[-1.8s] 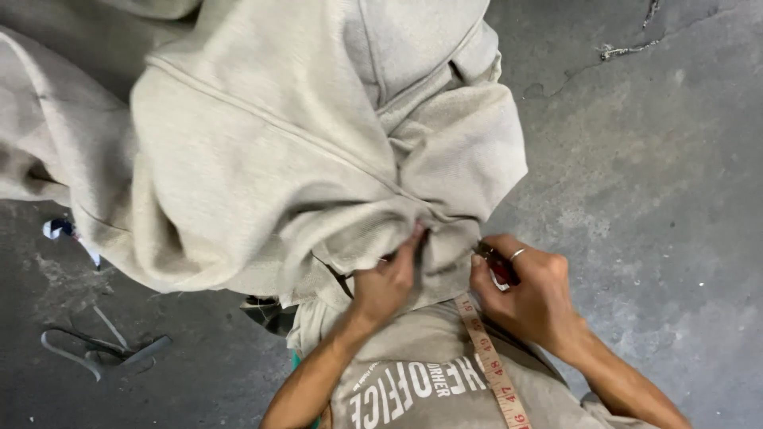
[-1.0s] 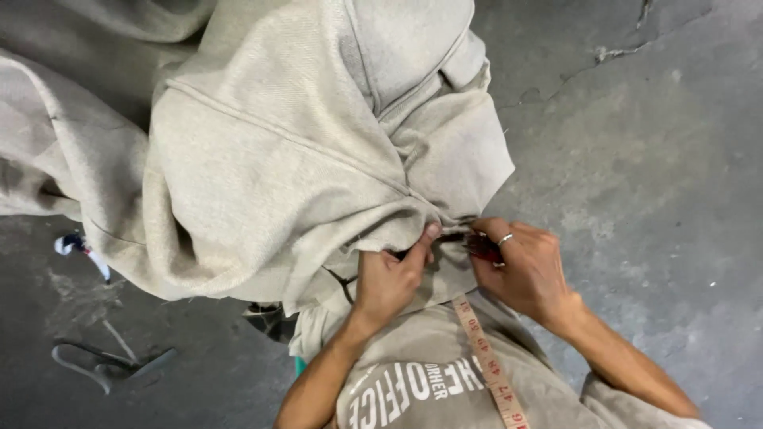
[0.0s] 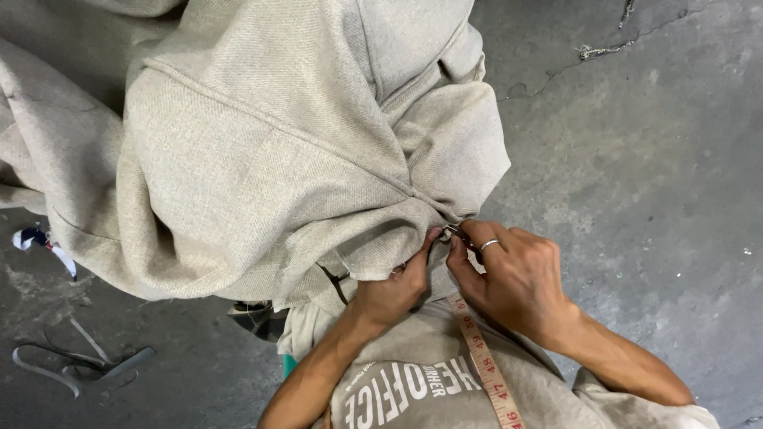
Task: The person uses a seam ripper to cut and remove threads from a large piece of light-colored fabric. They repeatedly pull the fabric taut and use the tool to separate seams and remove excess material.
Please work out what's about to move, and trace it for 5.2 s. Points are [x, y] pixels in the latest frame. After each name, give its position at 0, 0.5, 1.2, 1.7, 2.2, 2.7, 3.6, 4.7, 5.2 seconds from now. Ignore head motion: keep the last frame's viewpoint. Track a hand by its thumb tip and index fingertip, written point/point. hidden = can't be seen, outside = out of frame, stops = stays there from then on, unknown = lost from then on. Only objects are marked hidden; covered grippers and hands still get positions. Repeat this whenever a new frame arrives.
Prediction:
large light gray fabric: [277, 143] [271, 134] [227, 136] [239, 143] [252, 98] [282, 89] [275, 118] [276, 132] [273, 125]
red seam ripper: [466, 241] [520, 259] [506, 267] [474, 279] [515, 121] [524, 160] [489, 159] [521, 174] [527, 154]
left hand: [413, 242]/[438, 217] [421, 256]/[420, 237] [408, 356]/[411, 340] [387, 273]/[387, 285] [488, 156]/[468, 176] [431, 175]/[456, 152] [440, 177]/[470, 149] [453, 182]/[471, 154] [499, 159]/[482, 146]
right hand: [457, 241]/[463, 233] [491, 252]/[499, 242] [470, 256]/[462, 235] [433, 269]/[441, 273] [505, 129]/[495, 95] [487, 147]/[490, 140] [488, 163]/[493, 149] [495, 168]/[505, 153] [484, 144]/[498, 137]

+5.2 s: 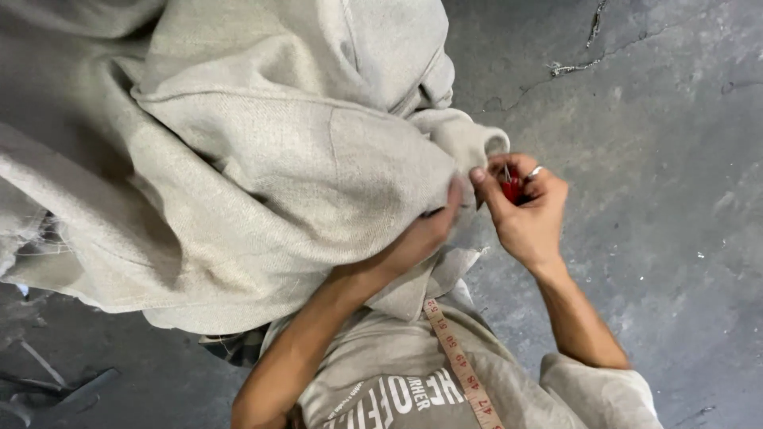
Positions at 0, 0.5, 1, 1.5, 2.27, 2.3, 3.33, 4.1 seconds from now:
large light gray fabric: [256, 155] [251, 161] [250, 155] [249, 152] [252, 134] [252, 134] [253, 151] [256, 149]
red seam ripper: [510, 186] [474, 194] [467, 192] [480, 199] [511, 200] [513, 194] [460, 186] [520, 189]
left hand: [484, 195]/[466, 177] [443, 212]/[458, 182] [431, 212]/[449, 184] [425, 205]/[440, 177] [401, 215]/[400, 190] [401, 213]/[405, 187] [415, 201]/[434, 183] [399, 187]/[420, 166]
right hand: [469, 175]/[482, 169] [468, 189]/[476, 177] [469, 191]/[476, 174] [484, 203]/[487, 185] [477, 169]/[486, 182] [474, 167]/[481, 180] [472, 192]/[479, 177] [488, 163]/[495, 173]

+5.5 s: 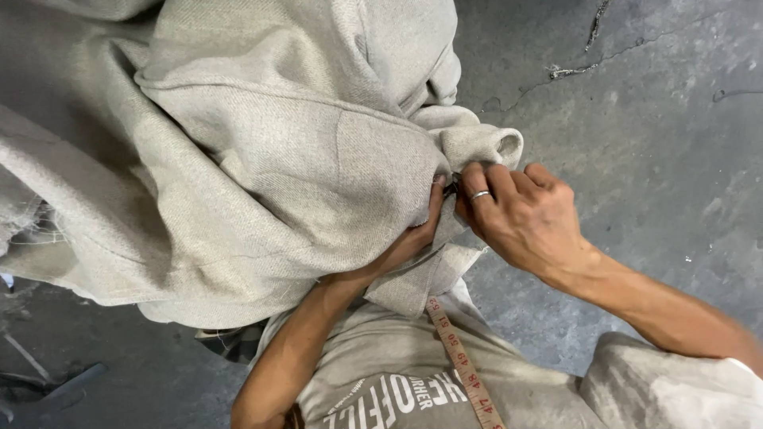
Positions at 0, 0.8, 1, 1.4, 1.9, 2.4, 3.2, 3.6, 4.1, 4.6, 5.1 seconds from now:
large light gray fabric: [260, 153] [257, 151] [259, 153] [255, 152] [248, 145] [250, 144] [254, 150] [254, 149] [252, 145] [184, 102] [104, 152]
red seam ripper: [458, 185] [461, 180] [463, 181] [481, 191] [518, 185] [501, 201] [459, 184] [470, 188] [550, 197] [546, 343] outside
left hand: [418, 209]/[431, 185] [411, 202]/[434, 178] [415, 209]/[436, 182] [415, 206]/[429, 176] [408, 205]/[430, 177] [413, 185]/[442, 158] [385, 195]/[423, 174] [373, 196]/[414, 175] [404, 228]/[422, 191] [152, 190]/[162, 131] [167, 335]/[142, 268]
right hand: [472, 192]/[475, 173] [467, 191]/[476, 175] [471, 192]/[481, 176] [487, 202]/[491, 189] [485, 162]/[493, 172] [490, 202]/[499, 187] [462, 193]/[478, 179] [476, 197]/[486, 182] [511, 181]/[522, 195] [496, 352]/[517, 341] outside/[208, 403]

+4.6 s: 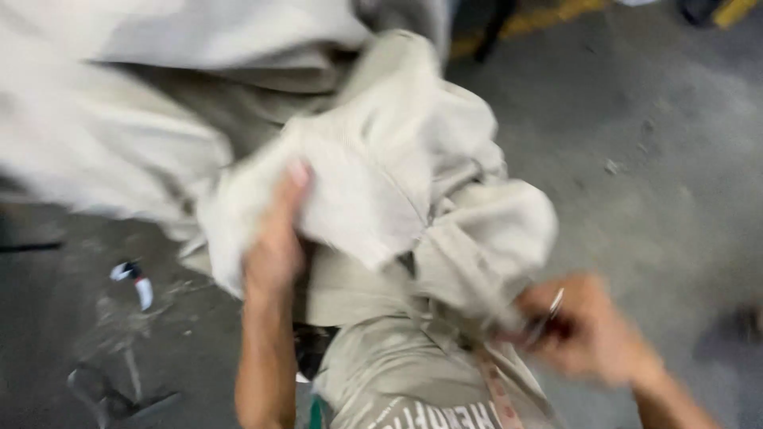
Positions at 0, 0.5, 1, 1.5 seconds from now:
large light gray fabric: [328, 155] [287, 177] [302, 187] [301, 192]
red seam ripper: [542, 327] [332, 389] [450, 311] [450, 277]
left hand: [297, 204]/[306, 175] [299, 267]/[288, 240] [340, 321]/[354, 307] [361, 289]/[351, 319]
right hand: [504, 332]/[520, 324] [334, 394]/[295, 355] [430, 315]/[413, 276] [413, 276]/[409, 271]

